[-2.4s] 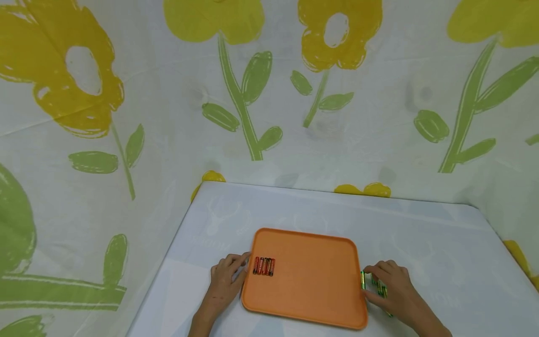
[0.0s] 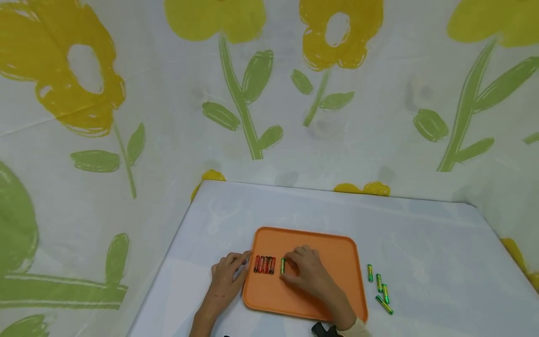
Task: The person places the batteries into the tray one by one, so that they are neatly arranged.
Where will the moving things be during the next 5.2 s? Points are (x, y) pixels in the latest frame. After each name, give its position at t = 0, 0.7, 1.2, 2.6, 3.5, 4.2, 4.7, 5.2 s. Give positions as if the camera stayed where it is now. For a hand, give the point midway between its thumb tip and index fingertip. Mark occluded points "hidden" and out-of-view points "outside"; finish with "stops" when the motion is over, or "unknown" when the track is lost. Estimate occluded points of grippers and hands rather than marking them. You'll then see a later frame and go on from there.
green and yellow battery: (370, 272) (370, 272) (370, 272) (357, 270) (312, 272) (298, 268) (291, 266) (286, 264)
right hand: (280, 271) (276, 268) (323, 265) (354, 274) (308, 276) (295, 272) (287, 271) (282, 269)

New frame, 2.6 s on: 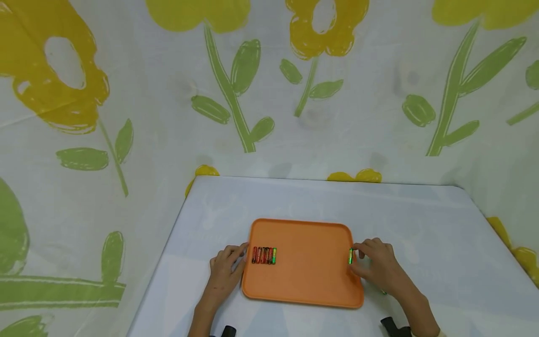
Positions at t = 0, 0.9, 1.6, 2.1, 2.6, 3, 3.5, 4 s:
green and yellow battery: (351, 256) (307, 260) (294, 257) (287, 256) (282, 255) stops
right hand: (349, 260) (304, 265) (291, 262) (283, 261) (278, 260) (277, 259) (301, 255) (361, 270)

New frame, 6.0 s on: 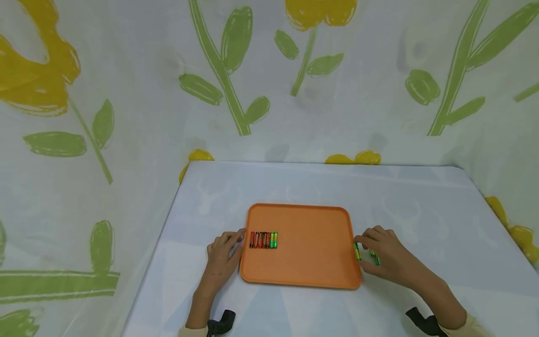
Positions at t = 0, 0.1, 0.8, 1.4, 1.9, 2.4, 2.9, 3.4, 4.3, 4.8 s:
green and yellow battery: (358, 252) (352, 250) (309, 242) (292, 241) (283, 241) stops
right hand: (355, 255) (350, 254) (307, 247) (289, 245) (281, 245) (278, 244) (301, 243) (349, 246) (371, 252) (368, 250)

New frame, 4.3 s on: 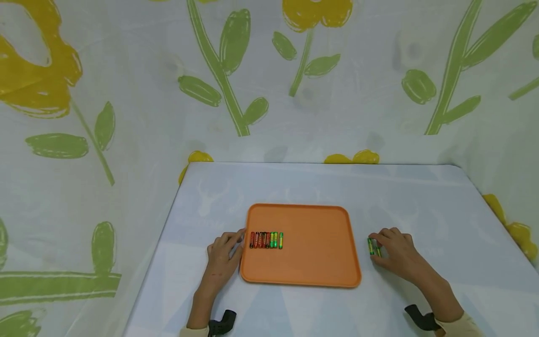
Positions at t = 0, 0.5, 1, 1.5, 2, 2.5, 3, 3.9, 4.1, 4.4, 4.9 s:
green and yellow battery: (371, 246) (367, 245) (347, 242) (321, 243) (305, 241) (292, 241) (286, 239) stops
right hand: (370, 250) (367, 249) (346, 247) (320, 248) (304, 246) (291, 247) (284, 245) (323, 242) (341, 244) (361, 249) (377, 257)

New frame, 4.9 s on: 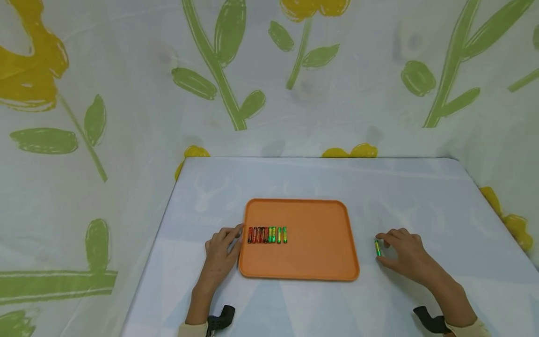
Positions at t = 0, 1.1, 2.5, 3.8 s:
green and yellow battery: (378, 248) (346, 240) (297, 234) (289, 235)
right hand: (375, 251) (344, 244) (296, 238) (288, 238)

